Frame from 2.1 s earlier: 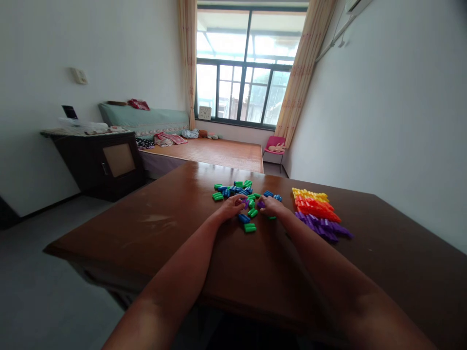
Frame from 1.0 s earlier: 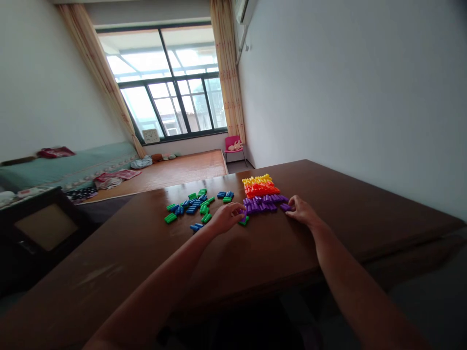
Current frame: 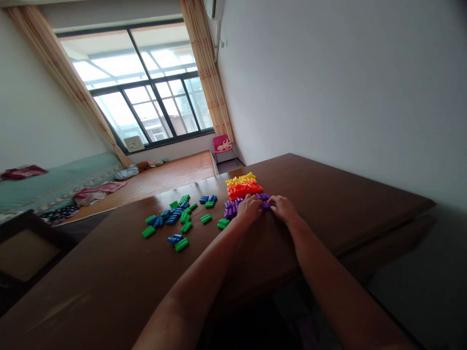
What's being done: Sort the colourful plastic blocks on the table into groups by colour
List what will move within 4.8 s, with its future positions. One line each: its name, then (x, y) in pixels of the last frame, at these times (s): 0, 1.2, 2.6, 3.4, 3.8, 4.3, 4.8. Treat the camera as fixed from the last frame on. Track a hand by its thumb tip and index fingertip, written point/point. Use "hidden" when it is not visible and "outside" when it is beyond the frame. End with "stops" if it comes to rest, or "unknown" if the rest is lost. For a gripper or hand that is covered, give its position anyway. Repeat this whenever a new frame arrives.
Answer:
green plastic block: hidden hidden hidden hidden (206, 244) (207, 246) (213, 214)
blue plastic block: hidden hidden hidden (195, 203) (204, 207) stops
left hand: (262, 210)/(263, 207) (188, 248)/(192, 238) (171, 218)/(177, 211) (189, 198)/(191, 196) (187, 218)/(194, 216) (146, 232)/(157, 231) (152, 233)/(160, 233)
right hand: (272, 207)/(268, 205) (209, 241)/(203, 233) (192, 210)/(197, 206) (193, 234)/(193, 225) (195, 227)/(196, 224) (200, 240)/(207, 235) (214, 215)/(216, 209)

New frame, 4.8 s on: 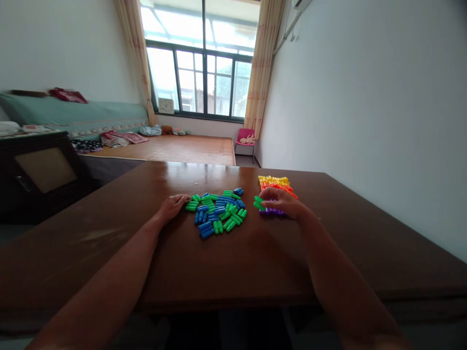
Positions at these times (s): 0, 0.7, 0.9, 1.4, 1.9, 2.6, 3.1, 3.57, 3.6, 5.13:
green plastic block: (259, 203) (309, 196) stops
green plastic block: (237, 220) (237, 220) (237, 220) (239, 222) (309, 187) (315, 196) stops
green plastic block: (229, 225) (229, 225) (229, 225) (229, 225) (229, 225) (229, 225) (236, 212) (289, 179) (297, 180) (313, 201)
right hand: (264, 205)/(262, 200) (313, 184)/(316, 186) (275, 186)/(271, 184) (238, 226)/(234, 223) (307, 186)/(312, 186) (322, 200)/(320, 197) (238, 216)/(232, 209) (290, 183)/(291, 177) (297, 183)/(299, 177) (241, 222)/(237, 221)

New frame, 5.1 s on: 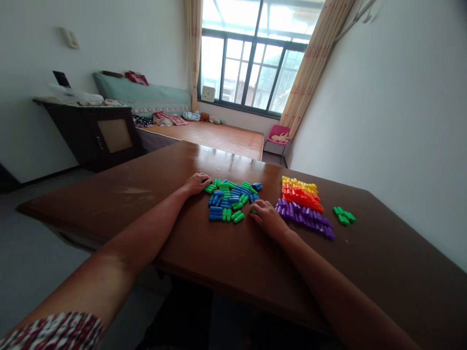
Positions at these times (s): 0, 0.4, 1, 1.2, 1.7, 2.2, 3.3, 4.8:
green plastic block: (253, 211) (315, 185) (329, 200) (335, 206) (350, 224) (350, 224) hidden hidden
green plastic block: (238, 205) (238, 205) (238, 205) (238, 205) (237, 206) (273, 179) (344, 212) (354, 213)
green plastic block: (238, 217) (238, 217) (238, 217) (238, 217) (238, 217) (238, 217) (238, 217) (245, 226)
right hand: (253, 216)/(250, 214) (314, 190)/(314, 185) unknown

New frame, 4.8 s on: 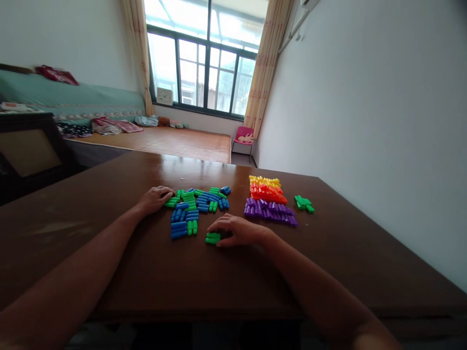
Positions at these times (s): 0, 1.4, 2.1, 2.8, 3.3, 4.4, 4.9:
green plastic block: (213, 238) (307, 205) hidden hidden hidden hidden hidden
green plastic block: (192, 227) (192, 227) (195, 232) (306, 192) hidden hidden hidden
green plastic block: hidden (214, 192) (214, 192) (214, 192) (214, 192) (217, 183) (318, 201)

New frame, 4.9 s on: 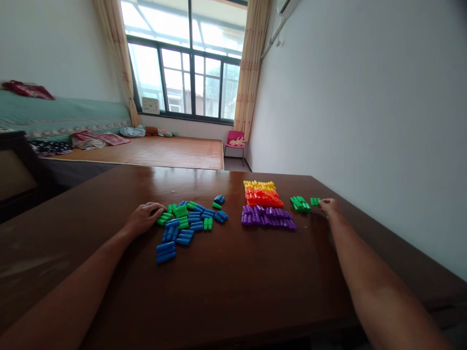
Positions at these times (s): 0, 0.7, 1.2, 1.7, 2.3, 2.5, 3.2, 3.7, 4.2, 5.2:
green plastic block: (315, 201) (305, 208) (305, 208) hidden hidden hidden hidden hidden hidden hidden
green plastic block: (180, 211) (180, 211) (177, 214) (262, 187) (314, 208) (312, 209) hidden hidden hidden hidden
green plastic block: (208, 224) (208, 224) (208, 224) (208, 224) (208, 224) (208, 224) (207, 228) (266, 189) (307, 196) hidden
right hand: (316, 197)/(318, 199) (262, 184)/(260, 182) (184, 213)/(181, 210) (261, 185)/(266, 184) (315, 212)/(316, 204) (319, 213)/(317, 206) (214, 229)/(202, 227) (264, 195)/(264, 192) (303, 197)/(308, 200) (184, 229)/(182, 221)

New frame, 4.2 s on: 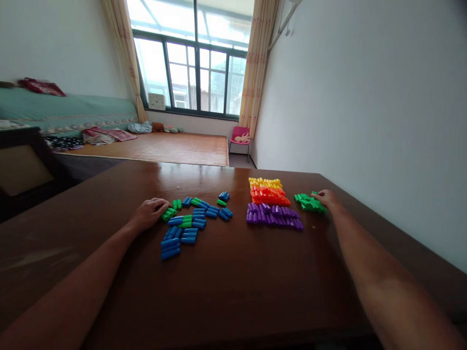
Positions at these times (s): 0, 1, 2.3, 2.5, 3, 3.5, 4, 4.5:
green plastic block: (187, 222) (188, 225) (323, 193) (327, 200) (321, 198) hidden hidden hidden
right hand: (311, 195)/(316, 199) (189, 225)/(187, 217) (324, 192)/(328, 194) (329, 197)/(332, 201) (324, 198)/(324, 201) unknown

